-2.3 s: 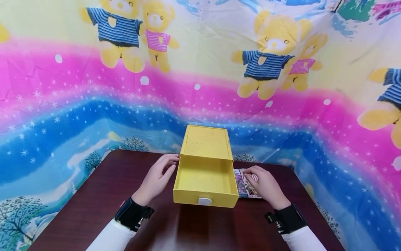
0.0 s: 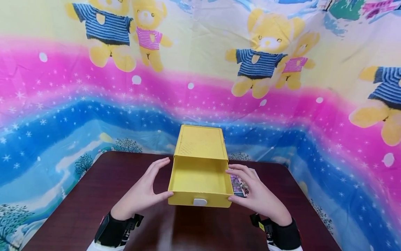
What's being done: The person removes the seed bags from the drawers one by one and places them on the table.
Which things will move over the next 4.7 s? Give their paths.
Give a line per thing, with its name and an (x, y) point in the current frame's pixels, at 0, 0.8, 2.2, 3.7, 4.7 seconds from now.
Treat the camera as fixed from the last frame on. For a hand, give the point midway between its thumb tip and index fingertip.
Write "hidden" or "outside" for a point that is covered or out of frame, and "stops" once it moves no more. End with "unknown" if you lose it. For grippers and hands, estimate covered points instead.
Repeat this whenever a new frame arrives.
yellow top drawer with white handle: (200, 185) (200, 177) (200, 168) (200, 165) (200, 165)
left hand: (172, 177) (168, 170) (169, 167) (170, 166) (175, 166)
right hand: (227, 186) (226, 174) (226, 169) (225, 169) (200, 187)

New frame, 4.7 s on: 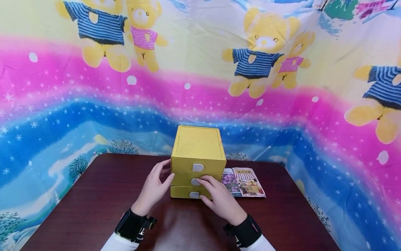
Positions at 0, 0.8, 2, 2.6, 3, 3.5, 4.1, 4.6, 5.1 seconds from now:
yellow middle drawer with white handle: (195, 181) (195, 182) (197, 189) (197, 193) (197, 195) (197, 197) stops
right hand: (198, 188) (197, 190) (197, 203) (197, 212) (197, 217) (197, 220) (197, 224) stops

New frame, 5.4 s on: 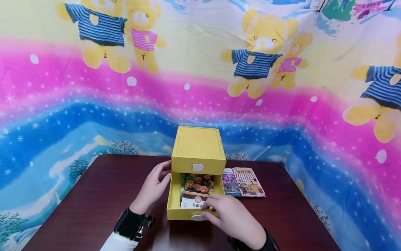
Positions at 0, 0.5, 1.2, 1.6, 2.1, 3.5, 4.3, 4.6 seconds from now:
orange marigold seed bag: (198, 191) (198, 191) (198, 191) (196, 191) (195, 191) (192, 192) (195, 185) (198, 180)
right hand: (202, 214) (213, 195) (208, 205) (208, 206) (206, 204) (207, 202) (213, 190) (217, 181)

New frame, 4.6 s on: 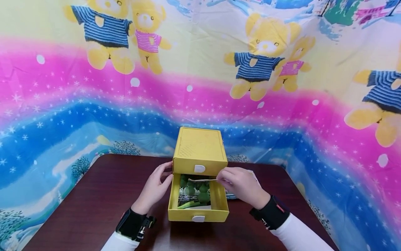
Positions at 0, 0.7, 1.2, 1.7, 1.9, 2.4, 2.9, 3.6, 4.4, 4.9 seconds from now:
orange marigold seed bag: (202, 180) (221, 171) (258, 150) (266, 151) (270, 151) (270, 165) (271, 171) (273, 178) (270, 184) (271, 185)
right hand: (218, 183) (244, 167) (283, 151) (290, 153) (292, 155) (289, 166) (286, 173) (286, 184) (285, 198) (283, 200)

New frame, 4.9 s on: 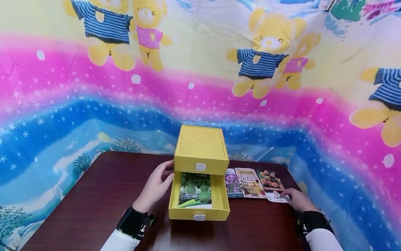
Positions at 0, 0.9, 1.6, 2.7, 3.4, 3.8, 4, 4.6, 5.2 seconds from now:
right hand: (285, 199) (268, 183) (234, 184) (206, 205) (204, 204) (203, 204) (202, 206) (202, 206) (205, 201)

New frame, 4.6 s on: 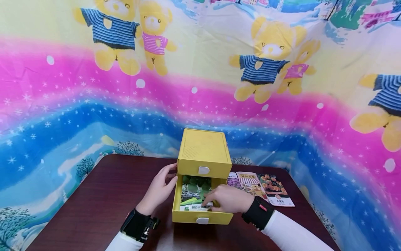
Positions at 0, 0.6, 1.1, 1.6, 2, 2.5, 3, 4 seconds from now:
green gourd seed bag: (196, 193) (196, 193) (196, 187) (200, 184) (206, 185) (221, 174) (244, 167) (250, 188)
right hand: (206, 209) (208, 203) (211, 194) (216, 185) (223, 181) (242, 170) (269, 167) (270, 189)

